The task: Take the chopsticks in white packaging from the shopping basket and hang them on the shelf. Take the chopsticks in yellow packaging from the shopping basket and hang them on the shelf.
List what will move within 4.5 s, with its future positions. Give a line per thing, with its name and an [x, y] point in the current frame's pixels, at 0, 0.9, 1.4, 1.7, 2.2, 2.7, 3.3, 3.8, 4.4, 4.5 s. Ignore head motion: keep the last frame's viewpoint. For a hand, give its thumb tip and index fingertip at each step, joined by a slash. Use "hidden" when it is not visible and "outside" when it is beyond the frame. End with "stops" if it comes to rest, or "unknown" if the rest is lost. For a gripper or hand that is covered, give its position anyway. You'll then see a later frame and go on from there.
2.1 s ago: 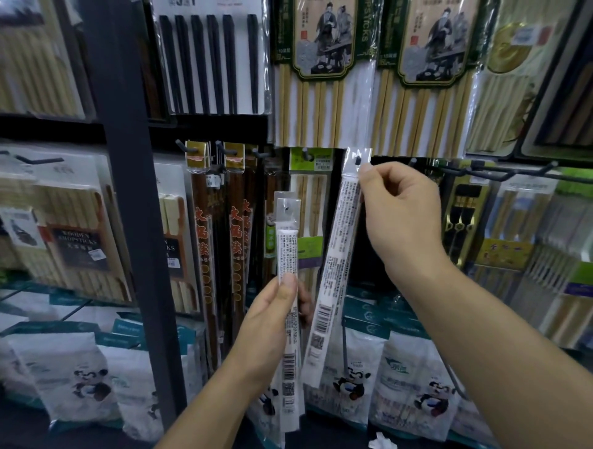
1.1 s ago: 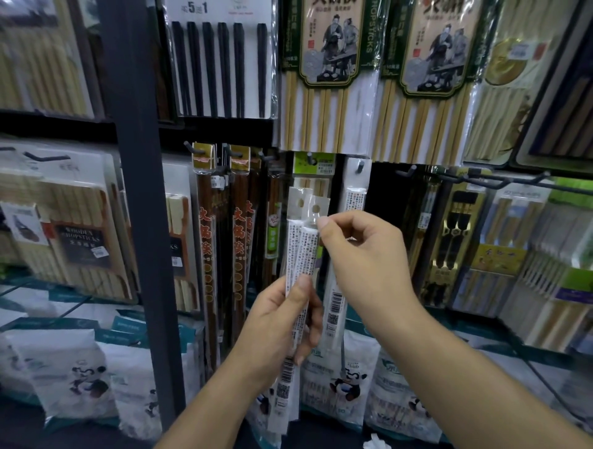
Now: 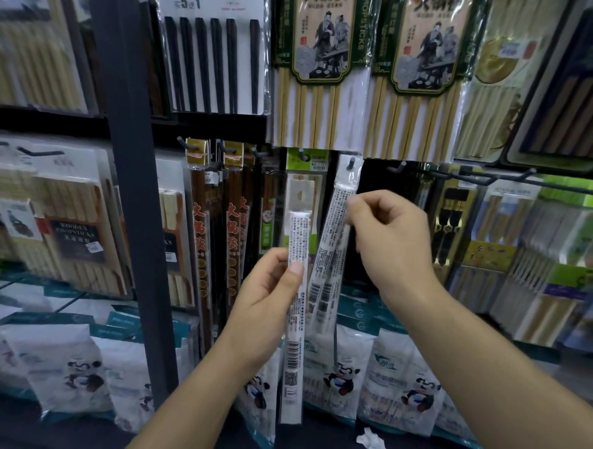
white chopstick pack: [296, 301] [338, 259] [339, 249] [340, 243] [339, 242] [337, 241] hidden hidden hidden hidden
left hand: [302, 264]/[319, 262] [337, 244]/[336, 238] [333, 214]/[339, 205] [337, 210]/[345, 207] [335, 209]/[339, 203] [300, 326]/[305, 320] outside outside outside outside
right hand: [351, 195]/[344, 210] [358, 174]/[356, 197] [349, 211]/[352, 192] [349, 212]/[347, 196] [347, 211]/[345, 194] [357, 347]/[357, 326] outside outside outside outside

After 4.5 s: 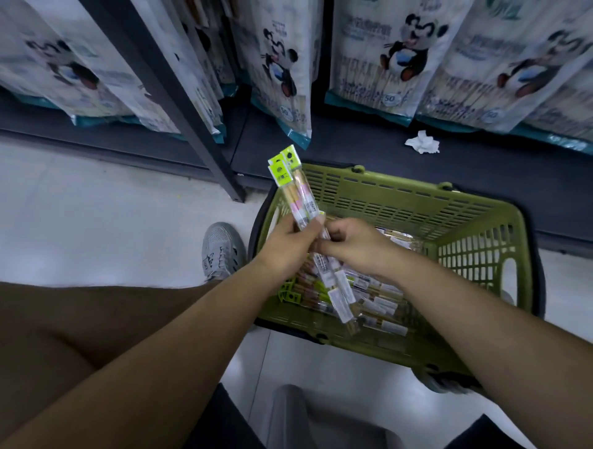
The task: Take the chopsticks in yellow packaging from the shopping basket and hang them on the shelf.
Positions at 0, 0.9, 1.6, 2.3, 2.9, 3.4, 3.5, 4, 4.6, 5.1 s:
bunch of yellow-tagged chopstick packs: [316, 236] [270, 221] [276, 219] [279, 234] [281, 233] [281, 231] [284, 231] [280, 228] [276, 215] [285, 223]
yellow-tagged chopstick pack: hidden hidden hidden hidden hidden hidden hidden hidden [350, 272] [340, 232]
left hand: [318, 216]/[321, 218] [277, 205]/[279, 202] [283, 205]/[283, 206] [294, 201]/[291, 205] [294, 199]/[290, 201] [293, 203]/[293, 209] [298, 203]/[299, 208] [288, 204]/[280, 199] [285, 209]/[281, 192] [303, 210]/[296, 201]
right hand: [306, 243]/[313, 251] [331, 277]/[340, 260] [345, 246]/[358, 256] [340, 232]/[340, 229] [351, 266]/[356, 259] [345, 241]/[351, 235] [330, 236]/[334, 228] [321, 236]/[327, 236] [341, 281]/[345, 272] [330, 233]/[337, 220]

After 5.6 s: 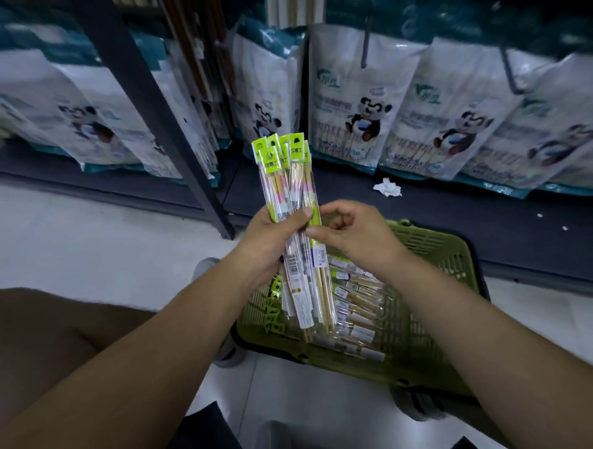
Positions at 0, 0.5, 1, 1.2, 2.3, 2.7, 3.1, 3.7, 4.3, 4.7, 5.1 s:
bunch of yellow-tagged chopstick packs: [295, 236] [339, 73] outside outside outside outside outside outside outside outside outside
yellow-tagged chopstick pack: [318, 241] [401, 68] hidden hidden hidden hidden hidden hidden hidden hidden hidden
left hand: [310, 213]/[308, 208] [396, 45]/[377, 15] outside outside outside unknown
right hand: [305, 229]/[312, 219] outside unknown

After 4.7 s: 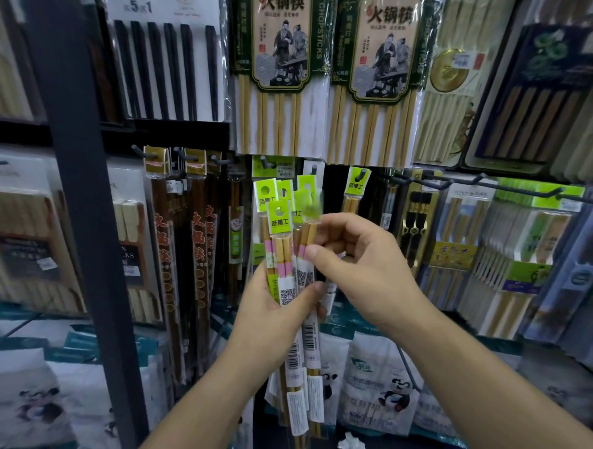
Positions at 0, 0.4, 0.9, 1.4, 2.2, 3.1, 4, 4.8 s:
bunch of yellow-tagged chopstick packs: [294, 305] [294, 305] [279, 298] [285, 298] [289, 306] [281, 298] [291, 301] [280, 310]
yellow-tagged chopstick pack: [309, 310] [305, 291] [342, 266] [346, 280] [365, 270] hidden hidden hidden
yellow-tagged chopstick pack: hidden hidden hidden hidden [305, 302] [354, 278] [348, 264] hidden
yellow-tagged chopstick pack: hidden hidden hidden hidden hidden hidden [311, 291] [344, 278]
left hand: [322, 282]/[317, 254] [316, 273]/[315, 251] [289, 263]/[294, 249] [301, 274]/[301, 259] [306, 278]/[304, 277] [298, 275]/[300, 270] [315, 280]/[315, 270] [275, 256]/[296, 258]
right hand: [305, 249]/[309, 227] [328, 223]/[323, 232] [377, 186]/[364, 205] [367, 180]/[352, 202] [365, 195]/[369, 208] [370, 181]/[353, 199] [340, 215]/[337, 226] [357, 205]/[352, 213]

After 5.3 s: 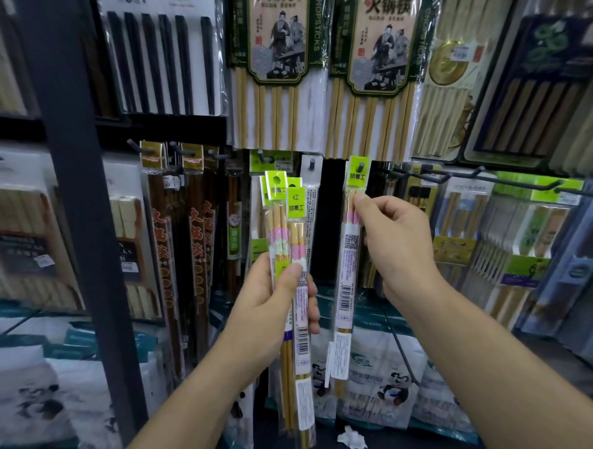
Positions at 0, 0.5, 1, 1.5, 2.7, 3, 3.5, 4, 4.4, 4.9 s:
bunch of yellow-tagged chopstick packs: [293, 301] [289, 294] [284, 289] [286, 289] [287, 289] [288, 293] [286, 298] [293, 287] hidden hidden
yellow-tagged chopstick pack: [347, 276] [345, 252] hidden hidden hidden hidden hidden hidden hidden hidden
yellow-tagged chopstick pack: [301, 315] [301, 312] [315, 285] [352, 270] hidden hidden hidden hidden hidden hidden
yellow-tagged chopstick pack: hidden hidden hidden [298, 289] [354, 280] [344, 260] [340, 266] hidden hidden hidden
yellow-tagged chopstick pack: hidden [287, 285] [286, 285] [286, 284] [292, 285] [291, 288] [304, 295] [343, 273] [344, 260] [343, 266]
yellow-tagged chopstick pack: hidden hidden hidden hidden hidden hidden hidden hidden [299, 289] [324, 275]
left hand: [300, 261]/[307, 258] [302, 270]/[310, 256] [300, 267]/[307, 247] [299, 268]/[308, 258] [302, 270]/[311, 267] [310, 272]/[313, 272] [285, 256]/[302, 277] [297, 266]/[303, 255] [304, 270]/[307, 252] [307, 268]/[314, 261]
right hand: [357, 190]/[350, 219] [356, 202]/[359, 220] [338, 204]/[338, 212] [365, 179]/[358, 198] [359, 185]/[351, 209] [355, 205]/[363, 223] [331, 218]/[326, 236] [356, 191]/[347, 212] [351, 203]/[359, 221] [347, 199]/[341, 220]

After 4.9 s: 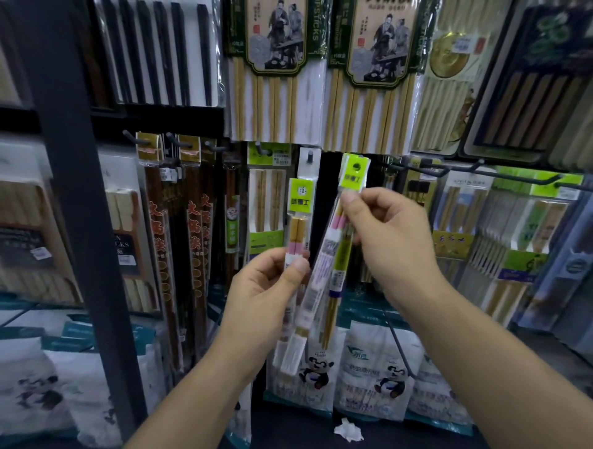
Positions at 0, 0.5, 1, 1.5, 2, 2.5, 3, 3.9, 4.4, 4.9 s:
yellow-tagged chopstick pack: [322, 268] [338, 277] [352, 275] hidden hidden hidden hidden hidden hidden hidden
yellow-tagged chopstick pack: [290, 287] [287, 287] [289, 284] [322, 269] [341, 266] [346, 254] [343, 250] [338, 236] [337, 224] [332, 239]
left hand: [304, 261]/[312, 254] [288, 261]/[305, 244] [289, 259]/[304, 244] [327, 255]/[333, 235] [347, 235]/[351, 218] [347, 240]/[344, 236] [354, 208]/[330, 190] [346, 194]/[339, 186] [347, 217]/[324, 206] outside
right hand: [345, 192]/[338, 213] [355, 185]/[350, 205] [362, 178]/[353, 209] [373, 196]/[361, 216] [369, 170]/[360, 203] [365, 182]/[362, 217] [361, 209]/[352, 192] [349, 206]/[333, 197] [360, 222]/[352, 210] outside

